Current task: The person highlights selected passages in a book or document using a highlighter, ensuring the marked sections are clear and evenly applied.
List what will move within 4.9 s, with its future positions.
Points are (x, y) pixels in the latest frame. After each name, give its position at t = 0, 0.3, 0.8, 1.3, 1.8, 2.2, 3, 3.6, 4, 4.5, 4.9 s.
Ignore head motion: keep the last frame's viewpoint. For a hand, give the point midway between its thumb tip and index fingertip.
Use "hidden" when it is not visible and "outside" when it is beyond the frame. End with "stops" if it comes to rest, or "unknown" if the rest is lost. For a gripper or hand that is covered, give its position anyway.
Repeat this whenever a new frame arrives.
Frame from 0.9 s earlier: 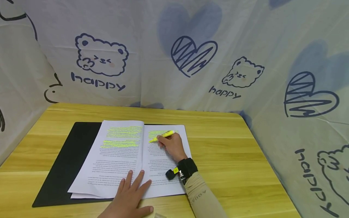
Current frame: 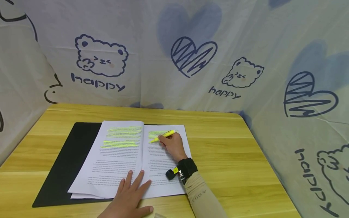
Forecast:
yellow highlighter pen: (164, 136) (164, 136) (165, 136) (166, 136) (167, 135) (167, 135) (169, 135) stops
right hand: (160, 136) (160, 136) (161, 136) (162, 136) (163, 135) (164, 135) (165, 135) (166, 134) stops

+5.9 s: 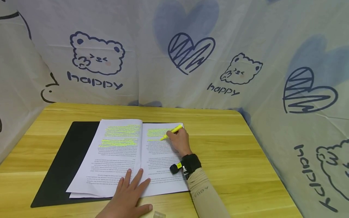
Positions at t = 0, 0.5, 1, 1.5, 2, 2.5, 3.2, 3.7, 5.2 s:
yellow highlighter pen: (172, 132) (173, 132) (174, 132) (175, 132) (176, 131) (176, 131) (178, 131) (179, 131) (181, 130)
right hand: (169, 132) (170, 132) (170, 132) (171, 131) (172, 131) (173, 131) (174, 131) (175, 131) (177, 130)

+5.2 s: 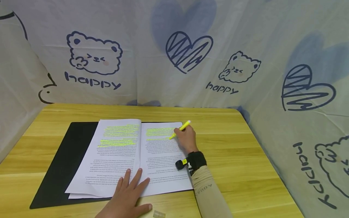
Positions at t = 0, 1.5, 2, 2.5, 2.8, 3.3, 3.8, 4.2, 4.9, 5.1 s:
yellow highlighter pen: (181, 130) (184, 129) (184, 129) (186, 129) (186, 129) (186, 129) (188, 129) (181, 126) (160, 134) (160, 135)
right hand: (176, 130) (179, 129) (180, 129) (181, 129) (181, 129) (182, 128) (184, 128) (176, 126) (156, 135) (155, 135)

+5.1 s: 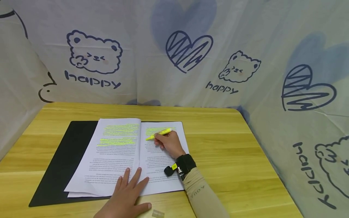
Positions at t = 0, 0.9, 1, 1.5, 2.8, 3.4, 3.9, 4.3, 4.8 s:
yellow highlighter pen: (159, 134) (159, 134) (159, 134) (160, 134) (163, 133) (163, 133) (164, 133) stops
right hand: (155, 135) (155, 136) (155, 136) (157, 135) (159, 135) (160, 135) stops

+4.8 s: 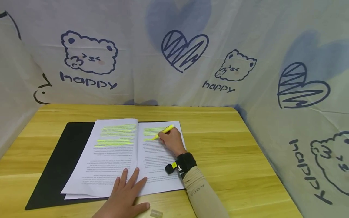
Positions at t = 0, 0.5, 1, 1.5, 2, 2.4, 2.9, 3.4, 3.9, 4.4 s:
yellow highlighter pen: (164, 132) (164, 132) (165, 132) (166, 131) (167, 131) (168, 131) (169, 131) (170, 131) stops
right hand: (160, 134) (161, 134) (162, 134) (163, 133) (164, 132) (164, 132) (165, 131) (167, 130) stops

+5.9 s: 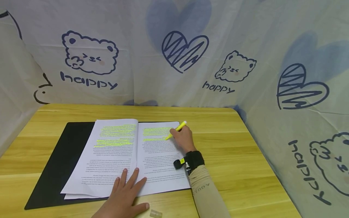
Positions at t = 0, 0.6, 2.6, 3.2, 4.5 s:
yellow highlighter pen: (176, 130) (178, 130) (183, 130) (185, 129) (157, 135)
right hand: (172, 130) (173, 130) (179, 130) (181, 130) (154, 135)

